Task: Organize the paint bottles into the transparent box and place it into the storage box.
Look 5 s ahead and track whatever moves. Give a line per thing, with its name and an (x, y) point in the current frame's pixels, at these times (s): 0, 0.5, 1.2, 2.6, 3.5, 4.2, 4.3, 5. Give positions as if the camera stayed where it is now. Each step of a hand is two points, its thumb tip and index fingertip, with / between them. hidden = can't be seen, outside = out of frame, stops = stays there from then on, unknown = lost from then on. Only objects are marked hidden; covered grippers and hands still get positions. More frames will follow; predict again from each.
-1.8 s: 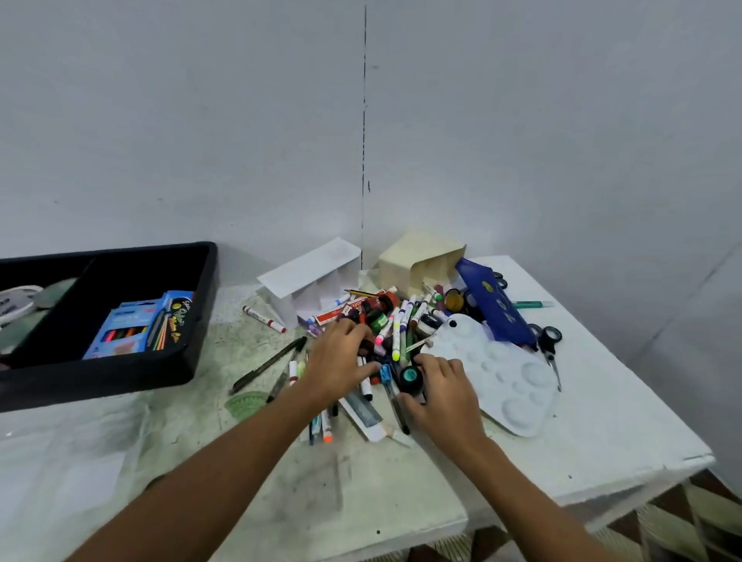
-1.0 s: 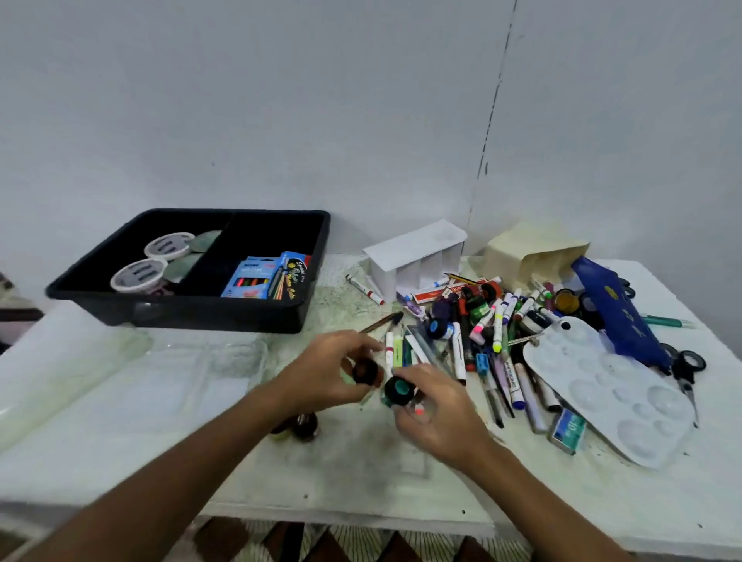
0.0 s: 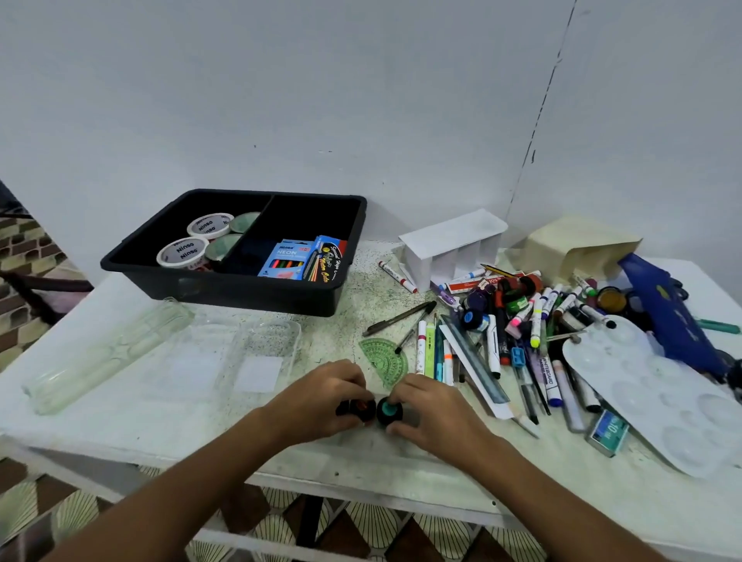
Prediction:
light blue paint bottle: (473, 320) (473, 320) (470, 321) (417, 414) stops
green paint bottle: hidden hidden (506, 294) (445, 417) stops
dark blue paint bottle: (478, 301) (478, 301) (478, 301) (478, 301) (478, 301) (472, 298) (468, 287) (342, 356)
purple paint bottle: hidden hidden hidden hidden hidden (485, 286) (488, 279) (375, 363)
left hand: (363, 424)/(371, 401) (412, 369)/(406, 355) (477, 329)/(470, 307) (417, 431)/(423, 402) (423, 367)/(414, 334) (481, 303)/(469, 287) (481, 297)/(469, 283) (348, 376)/(352, 345)
right hand: (388, 431)/(390, 406) (438, 366)/(429, 354) (505, 296)/(510, 283) (444, 423)/(438, 400) (450, 358)/(434, 334) (487, 290)/(475, 274) (488, 284)/(476, 265) (375, 378)/(367, 351)

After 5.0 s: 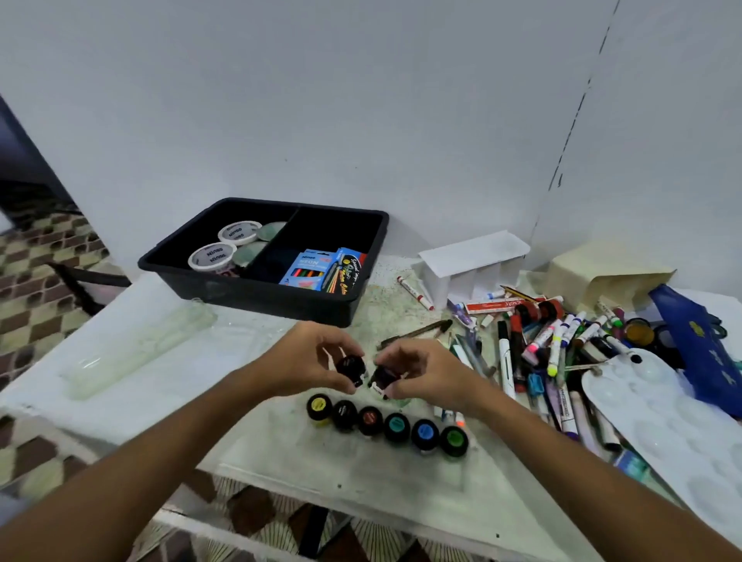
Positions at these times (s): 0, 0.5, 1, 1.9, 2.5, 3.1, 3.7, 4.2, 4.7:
dark blue paint bottle: (351, 369) (308, 426) (304, 435) stops
purple paint bottle: (384, 378) (343, 437) (333, 439) stops
red paint bottle: (525, 313) (525, 313) (525, 313) (525, 313) (525, 313) (525, 313) (525, 313) (522, 310) (496, 299)
orange paint bottle: (551, 311) (551, 311) (551, 311) (551, 311) (551, 311) (551, 311) (551, 311) (545, 311) (522, 310)
left hand: (357, 389)/(362, 359) (311, 457)/(323, 418) (308, 444)/(319, 427) (313, 444)/(320, 418) (307, 443)/(318, 416) (307, 444)/(314, 414) (451, 367)/(453, 348) (531, 317)/(522, 299) (498, 308)/(505, 289)
right hand: (383, 394)/(377, 365) (341, 444)/(327, 422) (339, 455)/(336, 444) (361, 432)/(336, 418) (340, 443)/(322, 425) (342, 431)/(327, 426) (497, 359)/(487, 354) (553, 319)/(540, 299) (548, 300)/(532, 282)

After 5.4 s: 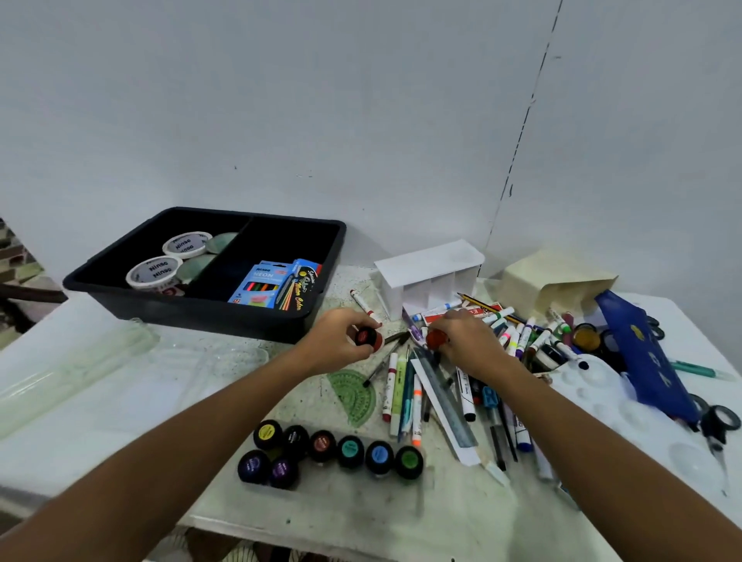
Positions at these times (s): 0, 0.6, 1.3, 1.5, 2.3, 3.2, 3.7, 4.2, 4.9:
red paint bottle: (368, 338) (339, 409) (310, 474) stops
orange paint bottle: (437, 337) (376, 399) (346, 484) (341, 483) (340, 485) (343, 479) stops
white paint bottle: hidden hidden hidden hidden hidden hidden hidden (547, 348) (462, 331)
ochre yellow paint bottle: (586, 337) (586, 337) (586, 337) (586, 337) (586, 337) (586, 337) (586, 337) (587, 334) (502, 339)
left hand: (371, 345)/(375, 324) (339, 420)/(351, 390) (307, 493)/(328, 462) (302, 495)/(316, 471) (305, 486)/(313, 467) (308, 476)/(321, 425) (501, 371)/(498, 349) (556, 361)/(550, 338) (464, 346)/(469, 324)
right hand: (443, 345)/(433, 326) (358, 423)/(361, 393) (351, 495)/(330, 471) (349, 497)/(342, 491) (345, 490)/(340, 485) (330, 489)/(332, 420) (573, 374)/(562, 356) (591, 336)/(578, 313) (488, 347)/(479, 326)

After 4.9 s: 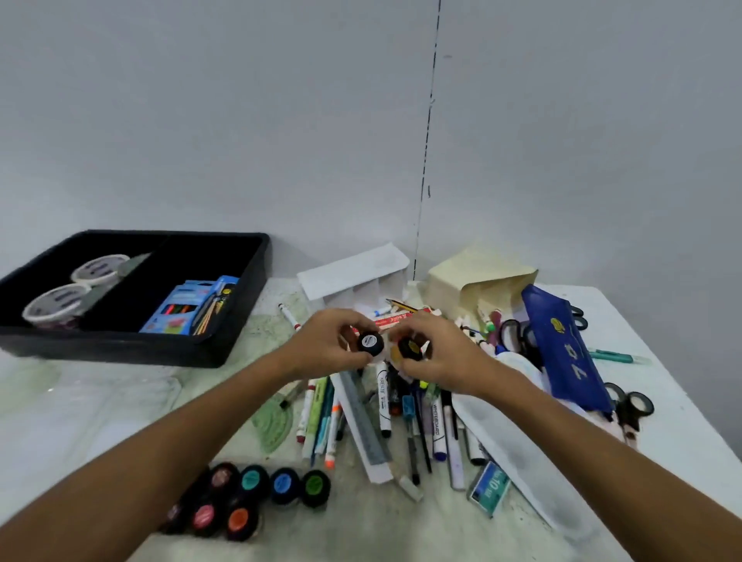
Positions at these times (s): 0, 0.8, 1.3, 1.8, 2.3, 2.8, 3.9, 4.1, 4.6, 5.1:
white paint bottle: (369, 342) (266, 513) (270, 524) stops
ochre yellow paint bottle: (409, 348) (306, 521) (307, 526) (303, 529) hidden hidden hidden hidden hidden (306, 529)
transparent box lid: outside outside outside outside outside outside outside outside outside (155, 429)
left hand: (371, 358)/(378, 333) (264, 535)/(287, 489) (265, 541)/(285, 498) (254, 560)/(273, 465) (213, 525)/(229, 451) (212, 527)/(228, 453) outside outside outside (136, 486)/(168, 377)
right hand: (393, 357)/(386, 336) (297, 535)/(287, 497) (295, 545)/(284, 506) (286, 522)/(282, 491) (257, 548)/(254, 494) outside/(234, 497) outside outside outside (157, 491)/(205, 373)

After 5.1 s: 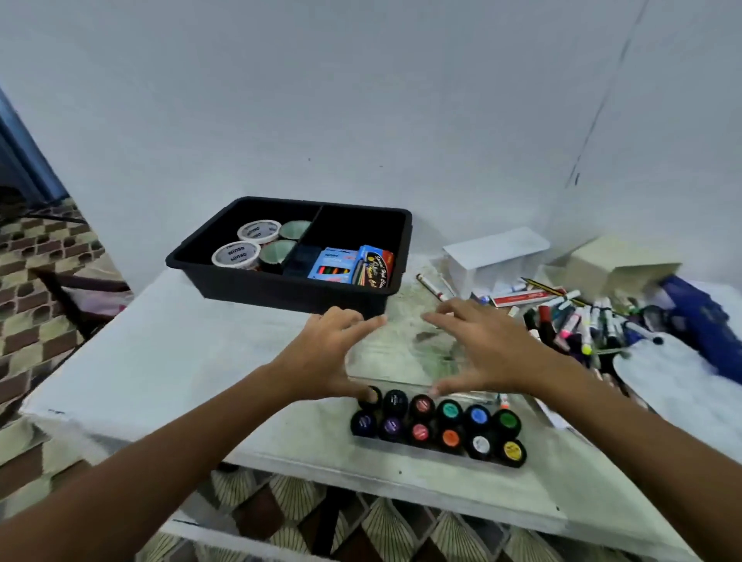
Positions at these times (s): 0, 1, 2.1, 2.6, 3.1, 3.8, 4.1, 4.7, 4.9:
brown paint bottle: (422, 408) (422, 408) (422, 408) (422, 408) (425, 384) (373, 234) (356, 216) (380, 254) (384, 255)
teal paint bottle: (450, 413) (450, 413) (450, 413) (450, 413) (423, 347) (385, 254) (361, 229) (377, 267) (381, 268)
light blue paint bottle: (478, 418) (478, 418) (478, 418) (478, 418) (445, 360) (397, 277) (387, 278) (373, 280) (377, 282)
green paint bottle: (507, 423) (507, 423) (507, 423) (507, 423) (467, 372) (411, 300) (375, 259) (370, 296) (375, 298)
dark blue paint bottle: (364, 423) (364, 423) (364, 423) hidden hidden (330, 200) (329, 196) (371, 228) (376, 229)
purple paint bottle: (392, 429) (392, 429) (392, 429) hidden hidden (340, 220) (332, 208) (368, 237) (372, 239)
red paint bottle: (421, 433) (421, 433) (421, 433) (421, 433) (423, 410) (347, 236) (334, 215) (364, 246) (369, 247)
orange paint bottle: (450, 439) (450, 439) (450, 439) (450, 439) (455, 418) (358, 257) (339, 228) (360, 257) (364, 260)
white paint bottle: (480, 446) (480, 446) (480, 446) (480, 446) (484, 425) (368, 282) (344, 244) (357, 273) (361, 277)
ochre yellow paint bottle: (511, 452) (511, 452) (511, 452) (511, 452) (457, 391) (382, 307) (347, 260) (351, 286) (356, 289)
transparent paint box: (437, 430) (436, 429) (433, 426) (435, 429) (436, 406) (368, 258) (352, 240) (370, 266) (373, 267)
transparent box lid: (403, 351) (442, 421) (438, 421) (440, 425) (439, 400) (368, 252) (350, 231) (369, 262) (373, 263)
left hand: (380, 397)/(381, 316) (426, 443)/(415, 379) (386, 410)/(351, 388) (408, 425)/(378, 375) (422, 427)/(411, 364) (368, 269)/(307, 213) (346, 240)/(337, 202) (354, 266)/(364, 240) (360, 269)/(369, 245)
right hand: (431, 394)/(420, 314) (467, 452)/(466, 396) (483, 446)/(533, 421) (473, 452)/(504, 393) (456, 444)/(435, 372) (392, 265)/(372, 233) (362, 234)/(363, 220) (395, 254)/(391, 240) (393, 257)/(389, 241)

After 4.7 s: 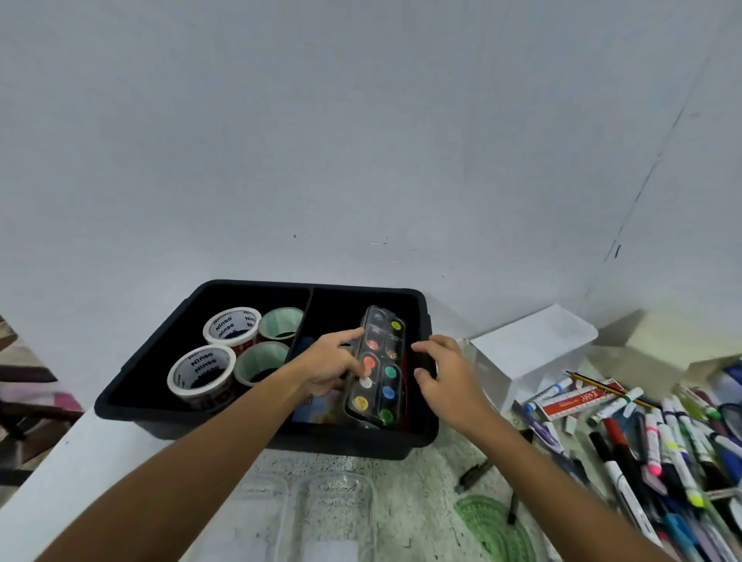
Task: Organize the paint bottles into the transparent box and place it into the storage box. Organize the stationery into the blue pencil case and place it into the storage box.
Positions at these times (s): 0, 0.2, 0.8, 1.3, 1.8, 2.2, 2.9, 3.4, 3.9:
green paint bottle: (386, 416) (394, 421) (400, 422) (400, 414) hidden hidden hidden hidden hidden
left hand: (363, 381)/(371, 335) (372, 381)/(376, 342) (398, 406)/(397, 356) (384, 389)/(386, 351) (370, 444)/(362, 389) (372, 436)/(354, 392) (396, 420)/(393, 373) (685, 465)/(690, 415) outside
right hand: (419, 366)/(411, 343) (417, 369)/(408, 344) (418, 367)/(407, 354) (404, 371)/(401, 356) (386, 426)/(387, 390) (388, 423)/(391, 392) (419, 424)/(413, 371) outside outside

